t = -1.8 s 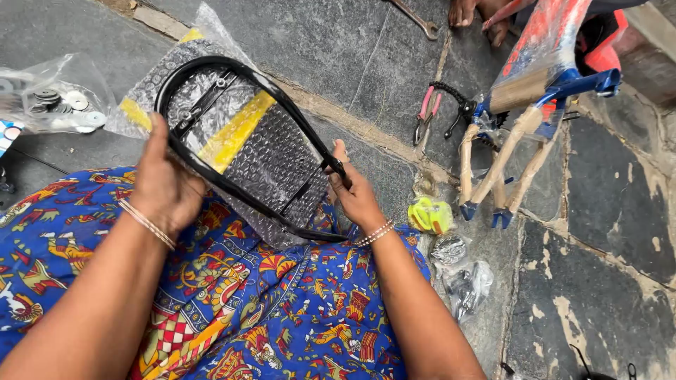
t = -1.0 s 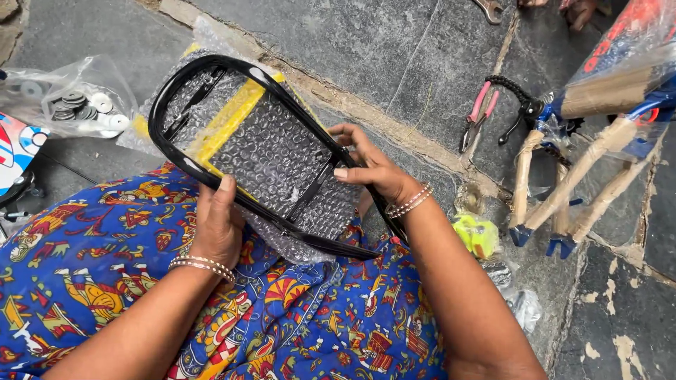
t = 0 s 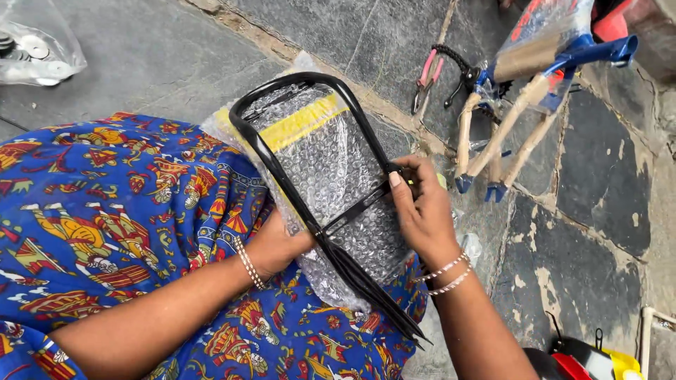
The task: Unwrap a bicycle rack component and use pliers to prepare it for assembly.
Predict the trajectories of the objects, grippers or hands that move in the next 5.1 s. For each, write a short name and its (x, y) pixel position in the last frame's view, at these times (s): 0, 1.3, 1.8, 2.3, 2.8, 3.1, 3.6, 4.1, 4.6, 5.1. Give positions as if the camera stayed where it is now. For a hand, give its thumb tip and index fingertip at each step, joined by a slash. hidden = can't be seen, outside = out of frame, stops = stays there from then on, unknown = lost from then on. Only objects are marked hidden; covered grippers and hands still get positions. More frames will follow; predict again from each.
black bicycle rack with bubble-wrapped seat: (322, 182) (326, 188) (322, 188) (316, 192) (318, 189) (323, 190) (323, 188) (336, 187) (326, 185) (315, 188)
small silver nut: hidden hidden hidden hidden hidden hidden hidden (432, 287) (493, 250) (328, 222)
left hand: (318, 235)/(322, 197) (320, 232)/(308, 190) (322, 245)/(324, 216) (324, 249)/(322, 209) (321, 239)/(335, 203) (335, 236)/(312, 179) (322, 228)/(304, 179) (316, 216)/(308, 178) (322, 224)/(305, 178) (321, 233)/(304, 183)
right hand: (393, 178)/(396, 166) (389, 179)/(391, 168) (385, 176)/(388, 160) (374, 189)/(377, 162) (373, 191)/(377, 165) (379, 189)/(377, 170) (406, 185)/(385, 164) (433, 286)/(435, 284) (493, 253)/(496, 249) (335, 233)/(330, 219)

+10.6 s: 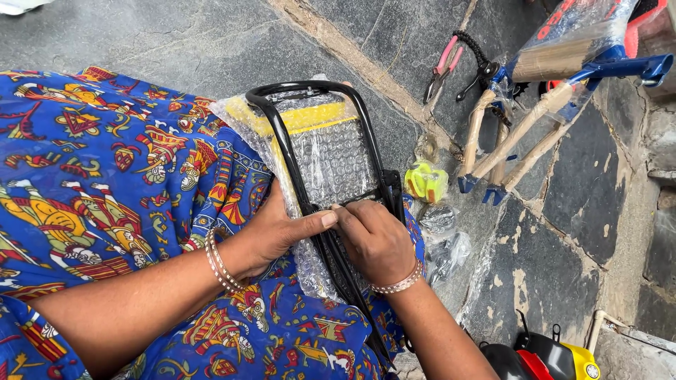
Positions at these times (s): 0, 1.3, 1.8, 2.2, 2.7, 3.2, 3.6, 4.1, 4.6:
small silver nut: (335, 207) (336, 211) (331, 212) (333, 214) (335, 216) stops
left hand: (330, 218)/(311, 164) (331, 220)/(313, 164) (332, 223)/(314, 162) (330, 221)/(314, 164) (333, 225)/(316, 165) (332, 225)/(314, 164) (333, 228)/(314, 163) stops
right hand: (334, 220)/(337, 208) (346, 221)/(346, 209) (341, 227)/(336, 216) (336, 228)/(341, 200) (353, 235)/(334, 206) (366, 255)/(350, 259) (376, 252)/(352, 223) (359, 263)/(338, 229) (377, 244)/(355, 227)

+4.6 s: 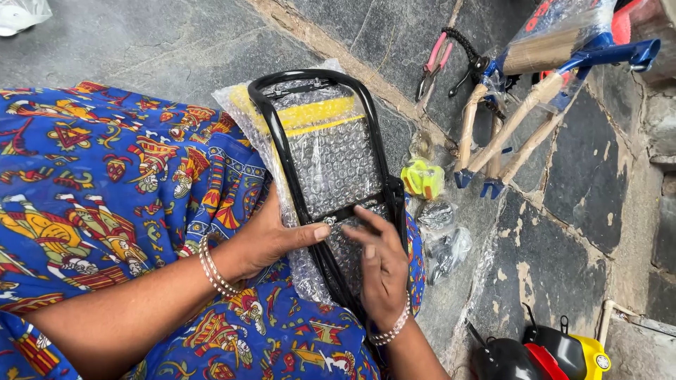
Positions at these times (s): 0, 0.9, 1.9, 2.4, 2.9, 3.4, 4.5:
black bicycle rack with bubble-wrapped seat: (325, 174) (313, 162) (312, 167) (331, 177) (326, 172) stops
small silver nut: hidden hidden hidden (458, 231) (373, 200) stops
left hand: (324, 232)/(310, 165) (307, 221)/(306, 183) (302, 219)/(291, 171) (323, 236)/(310, 171) (326, 238)/(305, 163) (324, 236)/(304, 163) (330, 235)/(309, 160)
right hand: (369, 242)/(348, 226) (323, 217)/(341, 217) (405, 277)/(409, 273) (457, 236)/(468, 226) (377, 210)/(377, 194) (368, 208)/(381, 191) (376, 208)/(376, 197)

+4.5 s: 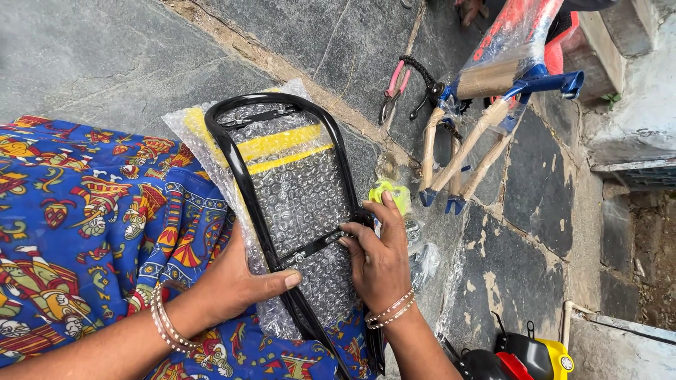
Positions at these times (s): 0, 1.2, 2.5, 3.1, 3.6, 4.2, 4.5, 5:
right hand: (344, 239)/(344, 228) (337, 241)/(351, 220) (369, 243)/(371, 229) (341, 245)/(347, 225) (350, 238)/(346, 227) (345, 240)/(351, 227) (345, 238)/(350, 227) (334, 246)/(355, 220)

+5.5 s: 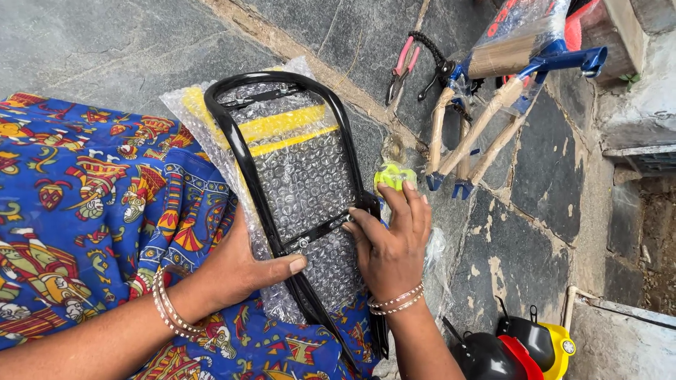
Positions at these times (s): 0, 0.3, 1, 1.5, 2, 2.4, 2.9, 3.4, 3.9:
right hand: (346, 227)/(357, 211) (350, 228)/(354, 215) (343, 235)/(362, 210) (350, 230)/(352, 216) (345, 224)/(365, 225) (351, 230)/(351, 219) (340, 267)/(354, 233) (345, 265)/(354, 224) (350, 225)/(349, 215)

